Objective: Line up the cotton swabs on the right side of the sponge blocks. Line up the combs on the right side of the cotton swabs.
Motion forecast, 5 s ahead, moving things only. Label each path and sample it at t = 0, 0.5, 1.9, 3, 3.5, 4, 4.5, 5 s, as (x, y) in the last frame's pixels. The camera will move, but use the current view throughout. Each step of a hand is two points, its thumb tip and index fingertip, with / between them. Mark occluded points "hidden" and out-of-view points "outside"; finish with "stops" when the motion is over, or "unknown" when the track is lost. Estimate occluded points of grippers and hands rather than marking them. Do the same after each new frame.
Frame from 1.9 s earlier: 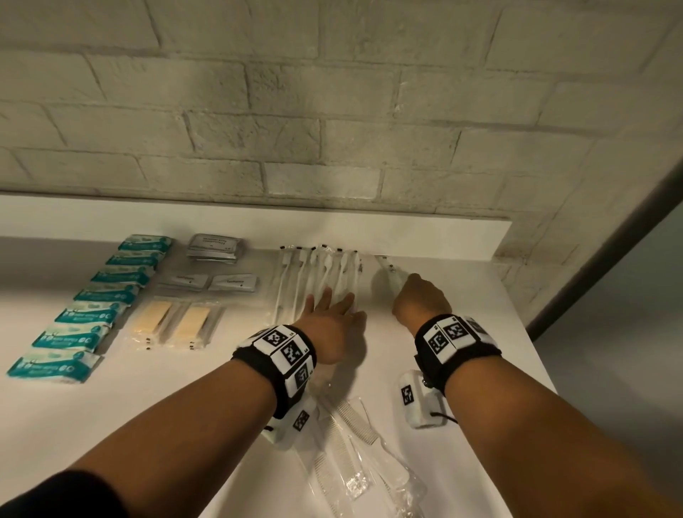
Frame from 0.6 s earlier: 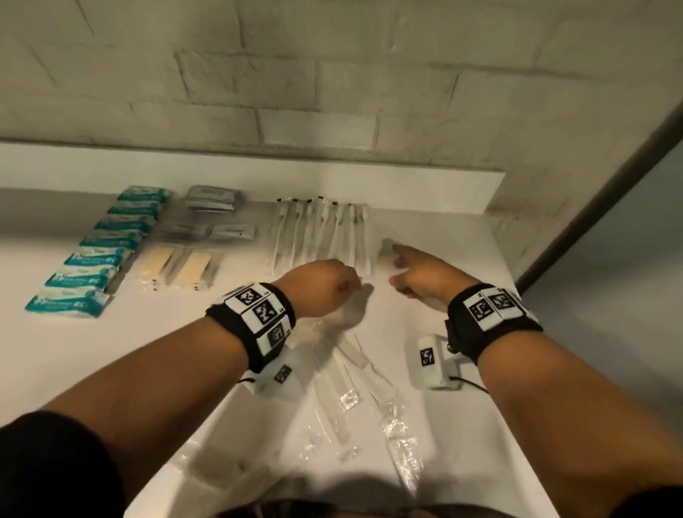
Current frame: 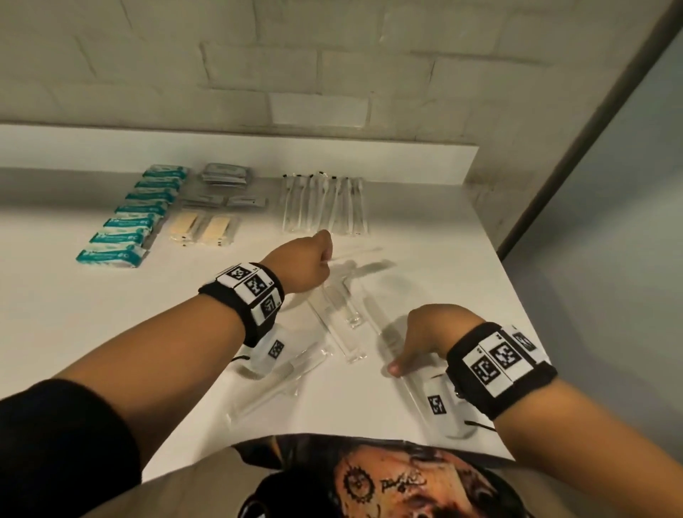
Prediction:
wrapped white comb: (352, 256) (263, 337) (403, 205) (382, 204) (380, 202) (383, 200) stops
wrapped white comb: (403, 368) (345, 307) (424, 213) (410, 203) (401, 200) (415, 185) stops
wrapped white comb: hidden hidden (438, 291) (438, 291) (438, 291) (434, 276) (436, 244) (437, 221)
left hand: (324, 264)/(326, 259) (231, 377)/(240, 339) (418, 227)/(418, 226) (407, 245)/(394, 226) (392, 237)/(383, 218) (392, 238)/(385, 217) (393, 234)/(390, 211) (397, 224)/(396, 222)
right hand: (384, 374)/(400, 345) (365, 314)/(366, 306) (421, 210)/(420, 217) (420, 235)/(409, 212) (408, 231)/(401, 206) (422, 280)/(413, 246) (445, 235)/(439, 211) (437, 241)/(427, 215)

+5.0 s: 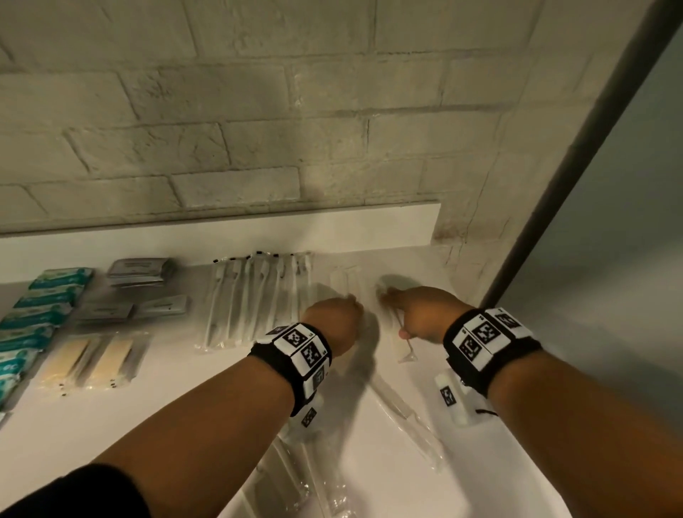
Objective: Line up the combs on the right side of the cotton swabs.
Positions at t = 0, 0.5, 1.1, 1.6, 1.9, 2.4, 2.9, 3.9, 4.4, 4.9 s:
wrapped white comb: (397, 324) (383, 302) (384, 300) (384, 300) (384, 300) (384, 300) (374, 291) (371, 281) stops
wrapped white comb: (407, 418) (407, 418) (394, 414) (422, 346) (413, 325) (406, 302) (391, 291) (388, 288) (394, 297) (391, 282)
wrapped white comb: (288, 470) (288, 470) (288, 470) (288, 470) (288, 470) (288, 470) (288, 470) (288, 470) (288, 470) (313, 458)
wrapped white comb: (326, 478) (326, 478) (326, 478) (326, 478) (326, 478) (326, 478) (326, 478) (326, 478) (326, 478) outside
left hand: (352, 319)/(353, 312) (352, 318)/(351, 309) (355, 324)/(355, 307) (349, 315)/(359, 301) (351, 316)/(357, 299) (394, 324)/(384, 308) (346, 320)/(344, 297) (369, 331)/(366, 300) (380, 327)/(375, 299) (315, 342)/(316, 336)
right hand: (404, 336)/(390, 297) (395, 310)/(380, 272) (377, 376)/(370, 350) (421, 319)/(402, 293) (418, 341)/(404, 303) (408, 317)/(404, 284) (387, 314)/(367, 292) (399, 311)/(379, 292) (417, 309)/(403, 290) outside/(278, 424)

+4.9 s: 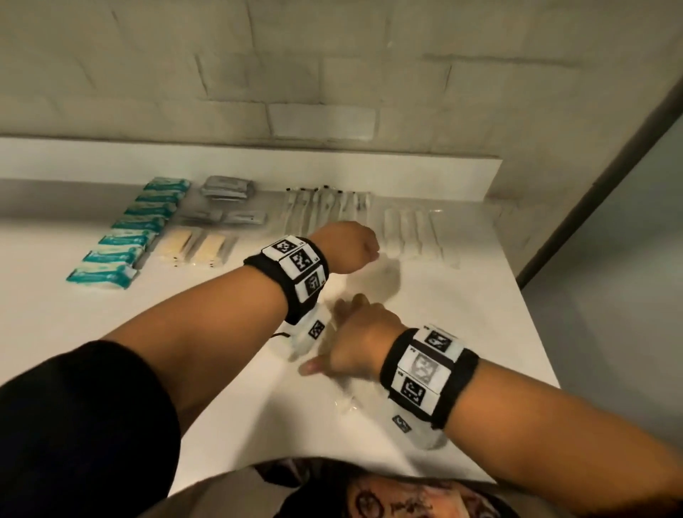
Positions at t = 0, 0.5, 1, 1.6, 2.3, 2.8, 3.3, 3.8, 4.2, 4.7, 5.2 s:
wrapped white comb: (367, 333) (385, 331) (436, 267) (486, 229) (479, 230) (477, 226) (473, 225) (477, 212) stops
wrapped white comb: (341, 387) (396, 331) (485, 309) (460, 297) (483, 284) (483, 255) (484, 239) (489, 228) stops
wrapped white comb: hidden hidden (443, 335) (443, 335) (443, 335) (443, 335) (443, 335) (436, 319) (440, 328) (481, 322) (512, 292)
left hand: (378, 249)/(376, 249) (360, 334)/(356, 319) (409, 290)/(403, 286) (453, 244)/(453, 240) (438, 243)/(446, 247) (461, 254)/(462, 246) (449, 252)/(452, 241) (451, 251)/(458, 238) (447, 252)/(454, 240) (454, 248)/(460, 237) (461, 249)/(458, 242)
right hand: (305, 372)/(337, 310) (420, 347)/(415, 323) (489, 286)/(475, 292) (487, 242)/(484, 241) (466, 264)/(483, 270) (486, 260)/(481, 238) (492, 239)/(487, 235) (430, 308)/(425, 291) (452, 292)/(443, 290) (468, 303)/(492, 283) (509, 304)/(519, 285)

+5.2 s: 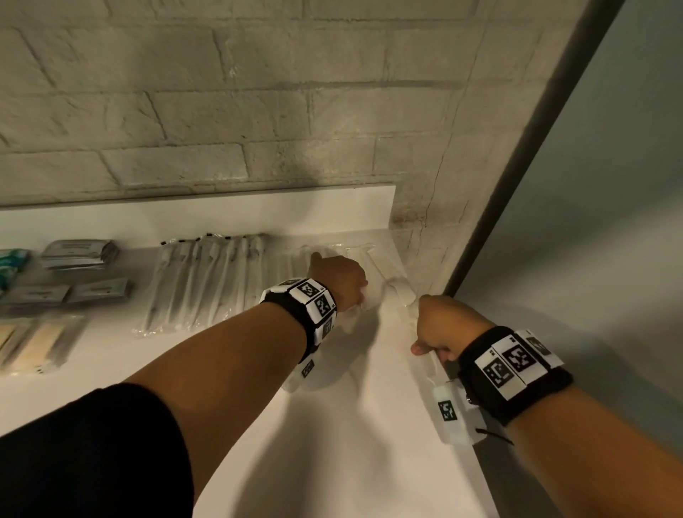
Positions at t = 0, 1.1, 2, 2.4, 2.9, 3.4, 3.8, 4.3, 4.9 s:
wrapped white comb: (382, 270) (382, 270) (382, 270) (378, 267) (371, 266) (370, 262) (370, 262) (370, 262) (374, 277)
wrapped white comb: (419, 336) (397, 265) (400, 274) (396, 270) (389, 257) (387, 262) stops
left hand: (363, 292)/(362, 282) (366, 284)/(369, 272) (386, 300)/(383, 277) (361, 296)/(366, 292) (337, 302)/(344, 286) (311, 310)/(320, 286) (294, 322)/(307, 286) (276, 329)/(287, 292) (285, 337)/(307, 299)
right hand: (417, 352)/(428, 325) (395, 250)/(405, 258) (405, 290)/(392, 265) (385, 291)/(374, 286) (371, 296)/(360, 296) (350, 303)/(345, 302) (327, 305)/(318, 293) (310, 316)/(300, 295) (392, 292)/(382, 286)

